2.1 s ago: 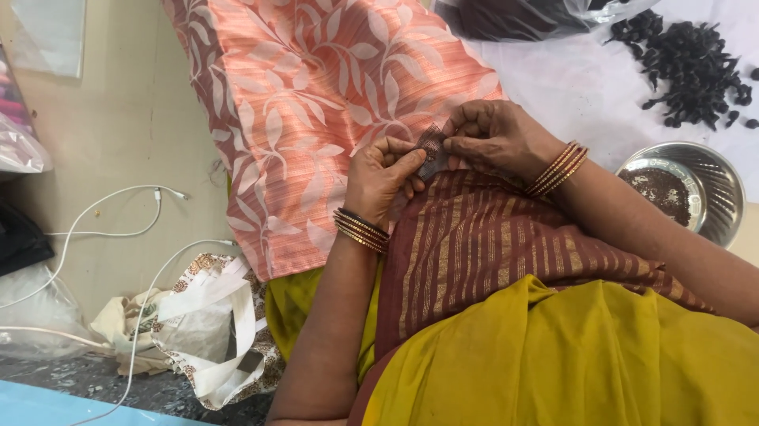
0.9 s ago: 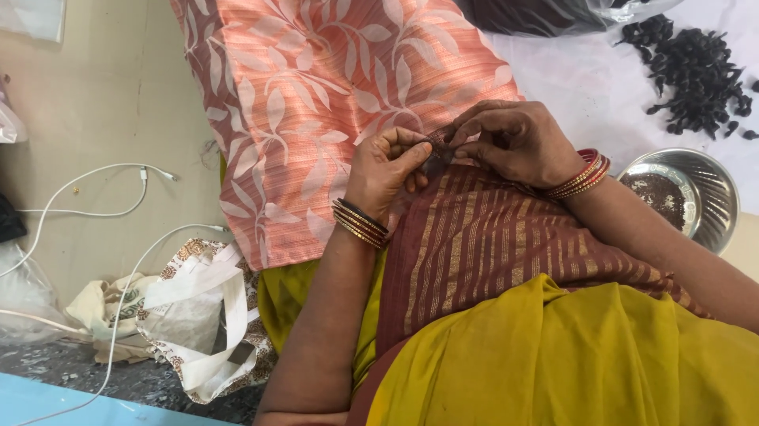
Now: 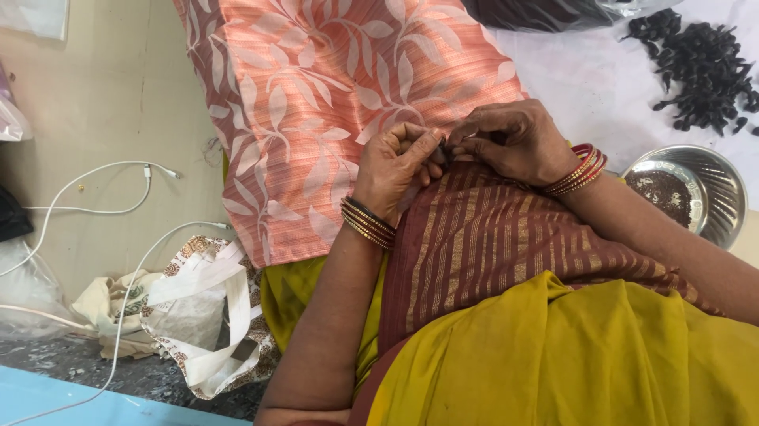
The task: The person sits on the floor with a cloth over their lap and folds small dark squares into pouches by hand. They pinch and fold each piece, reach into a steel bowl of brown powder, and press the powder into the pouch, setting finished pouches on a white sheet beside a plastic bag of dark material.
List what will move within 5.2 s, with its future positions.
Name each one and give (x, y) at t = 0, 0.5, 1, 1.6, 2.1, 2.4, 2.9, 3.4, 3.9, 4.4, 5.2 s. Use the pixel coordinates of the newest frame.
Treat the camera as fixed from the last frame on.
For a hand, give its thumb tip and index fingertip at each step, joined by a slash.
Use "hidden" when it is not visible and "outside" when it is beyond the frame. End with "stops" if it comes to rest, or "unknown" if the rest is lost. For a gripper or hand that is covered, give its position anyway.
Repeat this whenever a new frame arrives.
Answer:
small dark fabric pouch: (441, 153) (441, 160) (447, 138) (449, 140) (451, 144) (451, 143) (447, 147) (448, 148) (451, 159) (460, 148) (447, 153)
left hand: (436, 135)/(434, 139) (441, 137)/(433, 141) (452, 158)/(447, 126) (447, 155)/(444, 129) (443, 147)/(438, 133) (440, 141)/(429, 127) (440, 148)/(429, 119) (449, 157)/(436, 125) (443, 158)/(423, 124) (450, 152)/(465, 151) (443, 140)/(452, 152)
right hand: (462, 148)/(453, 139) (459, 146)/(455, 140) (462, 139)/(461, 128) (461, 137)/(466, 129) (459, 141)/(458, 133) (459, 145)/(458, 126) (454, 153)/(453, 116) (458, 152)/(455, 105) (461, 159)/(454, 139) (462, 152)/(458, 139) (465, 161)/(447, 127)

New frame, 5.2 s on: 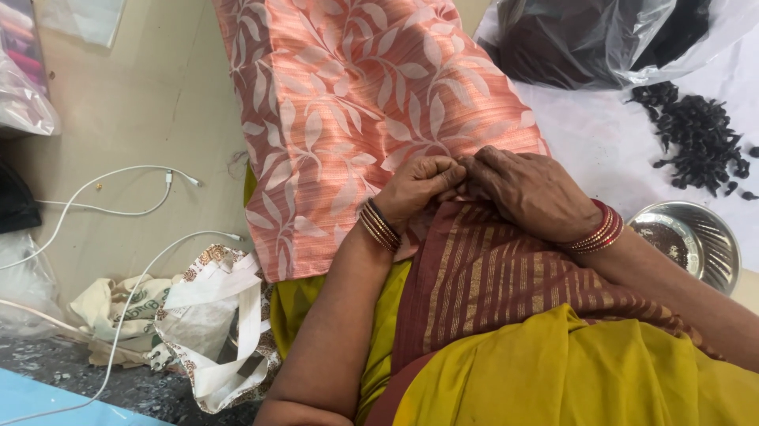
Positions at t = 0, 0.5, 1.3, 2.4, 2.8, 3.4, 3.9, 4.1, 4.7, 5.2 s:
small dark fabric pouch: (464, 182) (465, 183) (459, 174) (466, 174) (464, 172) (468, 176) (476, 172) stops
left hand: (461, 171)/(467, 183) (462, 166)/(470, 183) (455, 156)/(464, 171) (461, 179)/(465, 181) (461, 179)/(469, 182) (465, 179)/(470, 182) (469, 180)/(470, 169) (470, 175)/(469, 166) (461, 170)/(474, 169) (477, 182)/(476, 177)
right hand: (480, 191)/(467, 159) (474, 187)/(474, 167) (478, 183)/(468, 163) (478, 183)/(470, 157) (477, 187)/(457, 152) (472, 187)/(481, 176) (483, 169)/(483, 185) (476, 172)/(477, 179) (472, 193)/(439, 146) (483, 169)/(471, 105)

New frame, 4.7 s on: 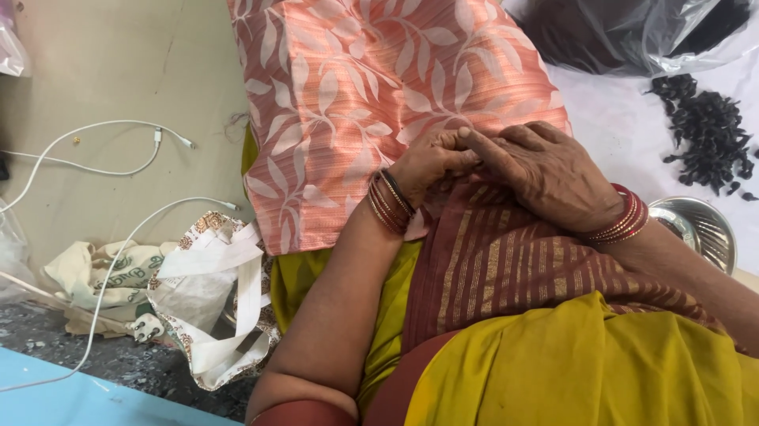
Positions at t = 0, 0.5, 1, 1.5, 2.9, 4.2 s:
small dark fabric pouch: (495, 155) (496, 154) (485, 141) (493, 151) (496, 158) (492, 157)
left hand: (478, 154)/(491, 153) (497, 166)/(496, 161) (474, 138)/(475, 144) (490, 152)/(488, 154) (491, 163)/(488, 154) (489, 160)/(488, 147)
right hand: (492, 177)/(468, 123) (505, 153)/(504, 83) (496, 148)/(515, 79) (504, 158)/(499, 102) (507, 151)/(510, 84) (502, 161)/(501, 155)

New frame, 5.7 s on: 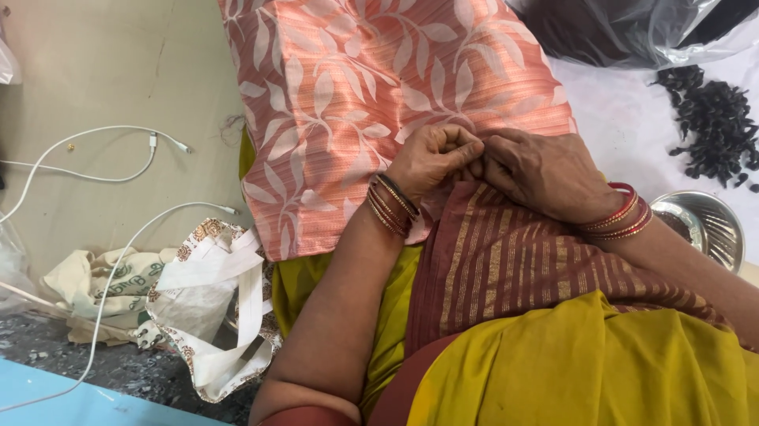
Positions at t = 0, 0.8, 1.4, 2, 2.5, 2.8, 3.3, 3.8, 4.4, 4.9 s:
small dark fabric pouch: hidden (488, 135) (485, 138) (465, 111) (473, 115) (471, 122) (473, 125) (474, 124) (476, 138) (477, 147)
left hand: (478, 145)/(479, 153) (472, 135)/(478, 138) (470, 140)/(474, 131) (455, 112)/(460, 107) (461, 119)/(468, 112) (460, 126)/(467, 118) (465, 126)/(470, 121) (465, 126)/(472, 119) (463, 140)/(468, 129) (468, 149)/(464, 131)
right hand: (481, 170)/(484, 145) (508, 129)/(497, 156) (497, 139)/(493, 157) outside/(696, 410) unknown

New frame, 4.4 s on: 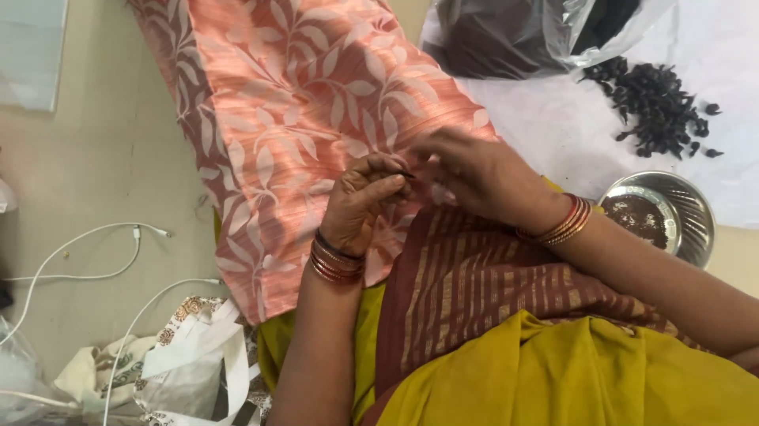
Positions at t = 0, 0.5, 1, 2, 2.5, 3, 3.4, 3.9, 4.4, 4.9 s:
small dark fabric pouch: (406, 174) (409, 181) (411, 176) (422, 178) (410, 167) (396, 164) (401, 166) (398, 172) (388, 180) (381, 179)
left hand: (394, 179)/(396, 167) (403, 184)/(396, 167) (402, 178)/(406, 167) (413, 168)/(405, 156) (402, 172)/(410, 171) (389, 169)/(399, 169) (398, 170)/(407, 177) (394, 173)/(406, 179) (380, 180)/(389, 189) (382, 190)/(373, 180)
right hand: (429, 169)/(418, 141) (417, 198)/(421, 181) (422, 183)/(424, 158) (414, 165)/(408, 123) (412, 170)/(403, 107) (413, 165)/(410, 99) (412, 169)/(397, 123) (413, 169)/(397, 116) (397, 192)/(377, 131) (382, 205)/(361, 126)

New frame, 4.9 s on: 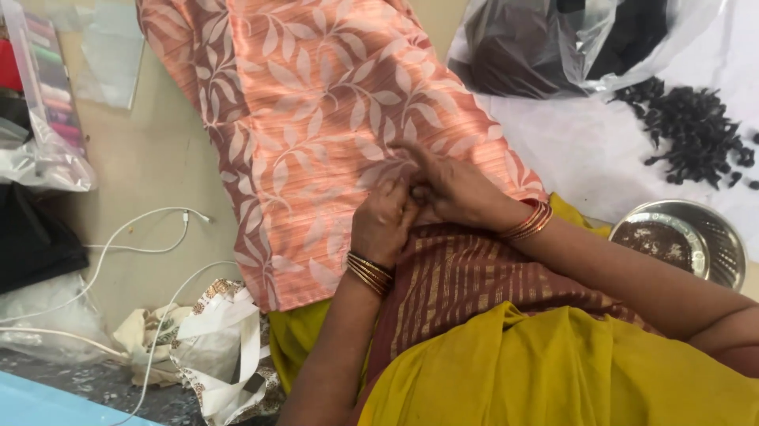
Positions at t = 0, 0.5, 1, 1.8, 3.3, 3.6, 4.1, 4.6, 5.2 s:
small dark fabric pouch: (412, 188) (421, 203) (413, 199) (423, 194) (439, 204) (442, 202) (439, 199) stops
left hand: (414, 199)/(406, 190) (418, 207)/(417, 207) (408, 195)/(410, 213) (414, 194)/(411, 218) (433, 204)/(426, 228) (442, 210)/(432, 222) (429, 201)/(428, 219) (422, 198)/(420, 223) (429, 198)/(431, 221)
right hand: (410, 212)/(391, 141) (436, 203)/(400, 175) (431, 205)/(411, 178) (437, 187)/(442, 186) (449, 196)/(459, 157) (450, 195)/(455, 169) (449, 199)/(446, 187) (448, 191)/(447, 179) (453, 188)/(449, 182)

